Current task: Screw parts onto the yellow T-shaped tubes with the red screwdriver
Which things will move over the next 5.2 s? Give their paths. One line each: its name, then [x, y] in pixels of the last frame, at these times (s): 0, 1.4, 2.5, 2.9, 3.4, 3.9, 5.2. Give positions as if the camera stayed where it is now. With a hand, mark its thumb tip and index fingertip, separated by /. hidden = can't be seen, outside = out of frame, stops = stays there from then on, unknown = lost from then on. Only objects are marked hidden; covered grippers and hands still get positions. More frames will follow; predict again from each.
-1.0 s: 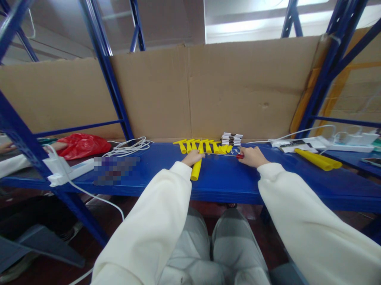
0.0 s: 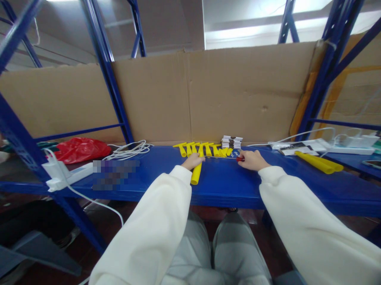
red-handled screwdriver: [238, 159] [239, 159] [239, 159] [239, 159] [240, 159] [240, 159] [226, 164]
right hand: [240, 161]/[240, 159] [240, 160]/[240, 159] [241, 161]/[240, 159] [240, 161]/[239, 160] [241, 160]/[240, 159] [241, 160]/[240, 160] [209, 151]/[209, 153]

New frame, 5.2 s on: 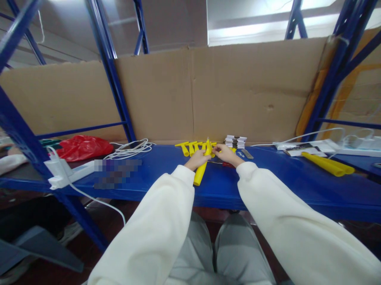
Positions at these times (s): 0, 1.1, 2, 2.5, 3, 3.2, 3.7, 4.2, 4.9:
red-handled screwdriver: [227, 165] [227, 165] [227, 165] [227, 165] [227, 164] [228, 164] [240, 155] [241, 149] [241, 148]
right hand: [212, 151]/[211, 152] [243, 152]/[241, 154] [244, 155]/[242, 154] [237, 151]/[235, 153] [226, 167]/[229, 167] [228, 167]/[228, 167] [244, 157]/[240, 157] [244, 150]/[241, 149] [243, 150]/[241, 149]

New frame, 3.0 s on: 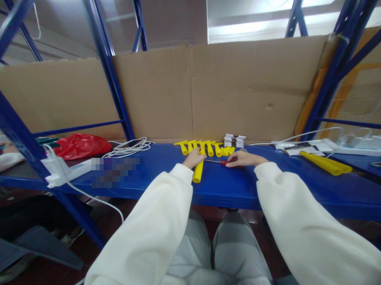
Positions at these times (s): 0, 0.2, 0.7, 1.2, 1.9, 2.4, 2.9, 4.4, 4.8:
red-handled screwdriver: [226, 163] [226, 163] [239, 154] [240, 148] stops
right hand: [225, 166]/[227, 166] [226, 166]/[226, 165] [243, 156]/[239, 155] [242, 149]/[240, 148] stops

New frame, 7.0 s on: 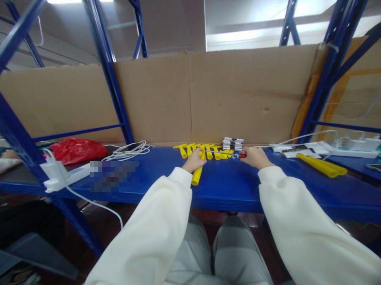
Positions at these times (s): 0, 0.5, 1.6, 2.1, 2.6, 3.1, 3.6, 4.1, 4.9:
red-handled screwdriver: [240, 155] [240, 155] [241, 157] [241, 157] [241, 157] [241, 156] [241, 158] [241, 157] [238, 165]
right hand: [241, 156]/[242, 157] [241, 157]/[242, 157] [241, 160]/[241, 159] [241, 161]/[241, 160] [242, 161]/[241, 161] [241, 160]/[242, 159] [241, 162]/[241, 161] [243, 161]/[242, 160] [234, 171]/[237, 167]

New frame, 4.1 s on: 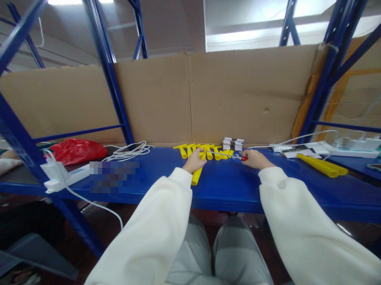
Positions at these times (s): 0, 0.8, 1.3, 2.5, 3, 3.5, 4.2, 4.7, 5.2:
red-handled screwdriver: [242, 158] [238, 166] stops
yellow T-shaped tube: [198, 171] [198, 171] [204, 168] [206, 167] [203, 167] [201, 168] [201, 168] [221, 158] [224, 154]
left hand: [206, 160]/[205, 151] [207, 159]/[208, 147] [210, 161]/[218, 148] [214, 163]/[224, 152] [210, 158]/[216, 145] [209, 157]/[211, 145] [209, 158]/[211, 144] [227, 149]/[228, 142] [229, 145]/[230, 144]
right hand: [243, 161]/[243, 160] [234, 171]/[237, 167] [222, 157]/[221, 154] [219, 153]/[222, 154] [220, 151]/[223, 152] unknown

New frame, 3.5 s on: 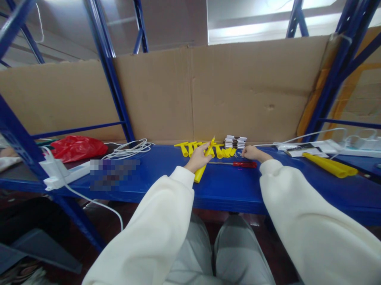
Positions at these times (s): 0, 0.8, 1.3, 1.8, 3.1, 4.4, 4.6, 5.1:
yellow T-shaped tube: [202, 166] [203, 167] [223, 156] [226, 153] [210, 160] [212, 160] stops
left hand: [211, 156]/[213, 142] [211, 156]/[213, 142] [229, 147]/[231, 140] [232, 143]/[232, 141] [213, 157]/[224, 148] [212, 160]/[225, 156] [213, 160]/[225, 157] [214, 162]/[226, 159]

